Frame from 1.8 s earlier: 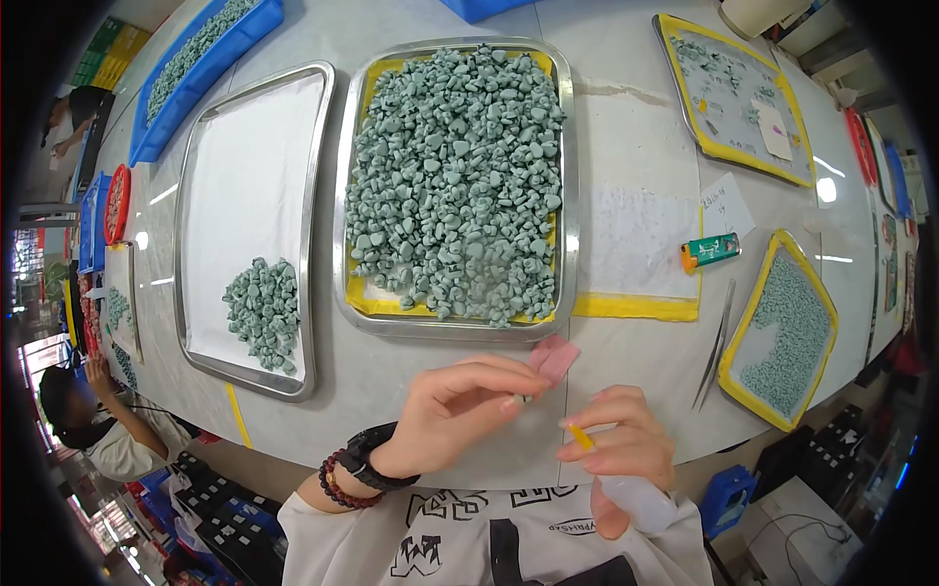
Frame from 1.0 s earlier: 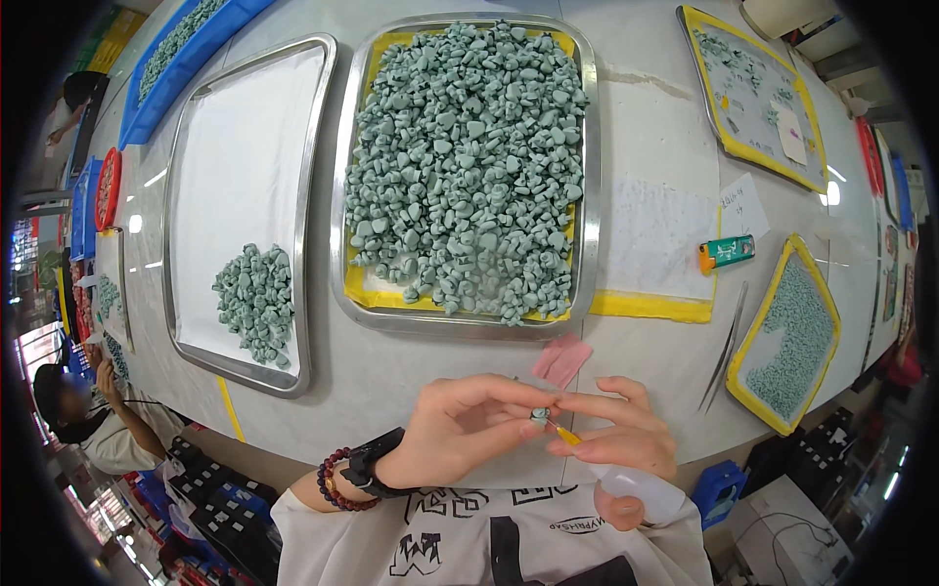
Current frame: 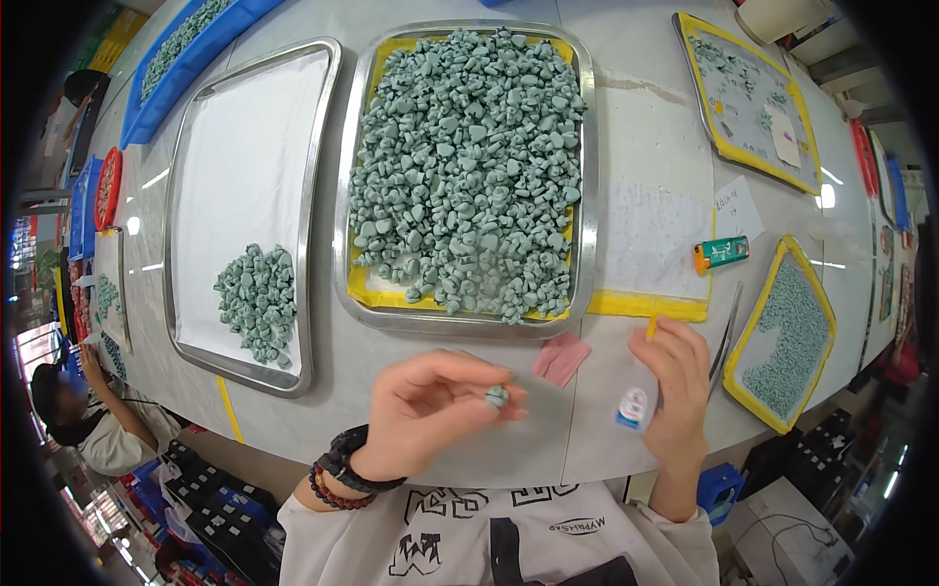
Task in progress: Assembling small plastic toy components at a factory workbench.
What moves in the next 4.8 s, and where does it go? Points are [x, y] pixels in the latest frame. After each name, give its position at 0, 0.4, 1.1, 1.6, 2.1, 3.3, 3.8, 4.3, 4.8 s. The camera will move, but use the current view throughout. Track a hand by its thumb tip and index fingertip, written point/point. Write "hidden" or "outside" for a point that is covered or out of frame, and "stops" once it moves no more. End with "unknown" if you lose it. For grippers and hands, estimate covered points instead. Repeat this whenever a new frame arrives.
white glue bottle with yellow nozzle: [637, 396] [635, 385] [631, 366] stops
small green plastic toy part: [497, 396] [471, 382] [535, 437] [528, 437] [530, 441] [537, 426] hidden hidden hidden
left hand: [486, 412]/[497, 378] [461, 395]/[467, 357] [522, 456]/[554, 419] [516, 451]/[549, 424] [516, 457]/[551, 422] [521, 432]/[544, 414] [470, 416]/[488, 400] [352, 250]/[345, 205] [531, 187]/[529, 98]
right hand: [629, 383]/[641, 357] [548, 409]/[539, 394] [561, 432]/[566, 428] [563, 432]/[560, 427] [564, 437]/[562, 434] [555, 432]/[562, 425] [584, 526]/[598, 521] unknown

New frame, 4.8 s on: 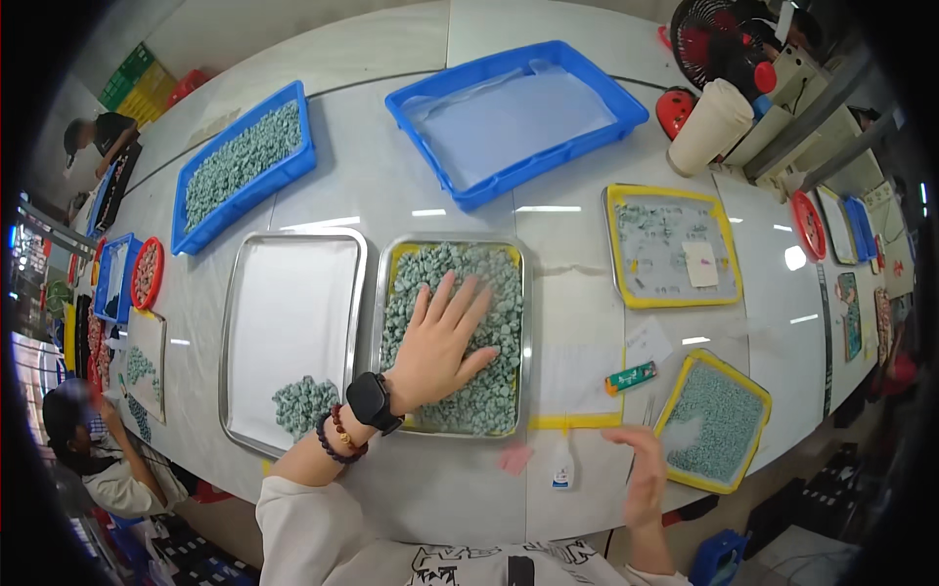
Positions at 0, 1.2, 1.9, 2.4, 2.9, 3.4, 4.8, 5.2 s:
white glue bottle with yellow nozzle: [562, 466] [562, 466] [562, 466] [574, 476] [608, 520] [552, 512] [546, 471] [551, 454]
left hand: [491, 344]/[488, 287] [438, 380]/[432, 339] [388, 408]/[387, 392] [392, 409]/[394, 390] [475, 482]/[486, 472] [485, 482]/[496, 461] [475, 480]/[479, 465] [480, 483]/[486, 468]
right hand: [648, 479]/[627, 433] outside [578, 509]/[600, 466] [559, 492]/[569, 462] [584, 548]/[607, 489] [554, 530]/[521, 490] [550, 462]/[548, 450] [675, 423]/[680, 419]

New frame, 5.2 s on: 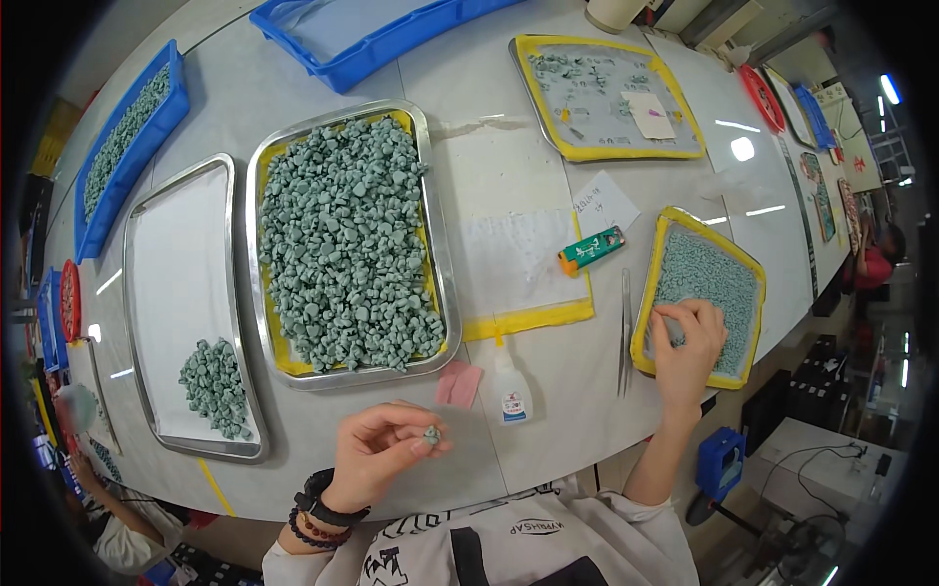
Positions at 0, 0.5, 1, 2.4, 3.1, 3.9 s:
small green plastic toy part: [431, 435] [449, 441] hidden [463, 449] [460, 451] hidden
left hand: [422, 444]/[426, 421] [435, 450]/[443, 427] [449, 458]/[457, 454] [444, 460]/[452, 443] [445, 461]/[454, 446] [457, 436]/[465, 420]
right hand: [662, 318]/[667, 312] [599, 400]/[609, 398] [482, 451]/[474, 455] [468, 452]/[474, 446] [477, 455]/[476, 452] [477, 426]/[477, 421]

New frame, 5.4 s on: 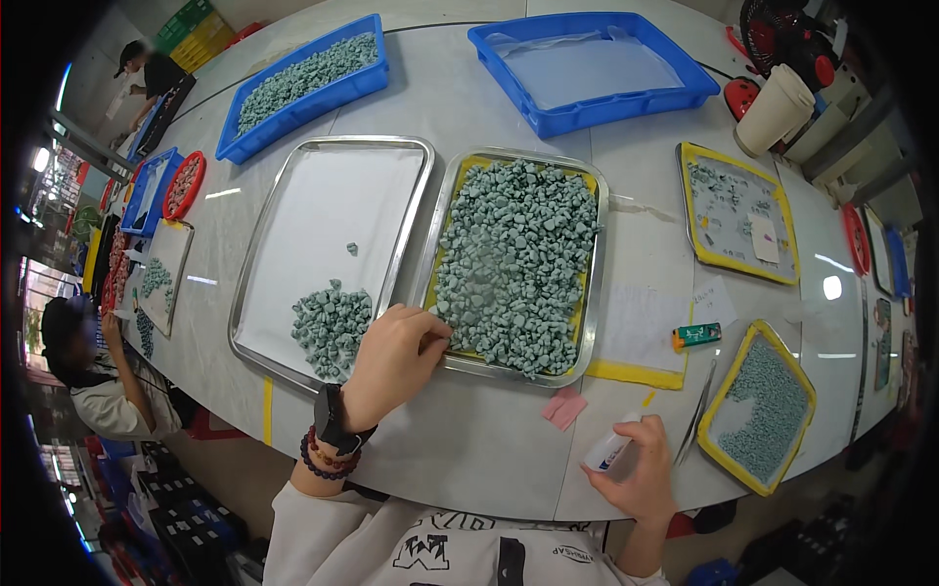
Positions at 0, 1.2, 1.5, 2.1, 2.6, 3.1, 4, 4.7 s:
white glue bottle with yellow nozzle: [613, 447] [597, 474] [597, 468] [596, 456] [598, 452] [621, 426] [613, 403] [613, 403]
small green plastic toy part: hidden [535, 432] [536, 434] [535, 436] [535, 437] [517, 432] [537, 455] [539, 456]
left hand: [440, 343]/[442, 337] [525, 442]/[542, 422] [524, 443]/[541, 424] [525, 446]/[542, 422] [524, 448]/[538, 425] [511, 439]/[517, 420] [526, 458]/[542, 437] [524, 464]/[546, 443]
right hand: [589, 466]/[619, 427] [591, 523]/[568, 458] [592, 512]/[563, 459] [585, 504]/[563, 457] [587, 503]/[565, 459] [608, 437]/[608, 415] [690, 445]/[700, 441] [552, 453]/[559, 443]

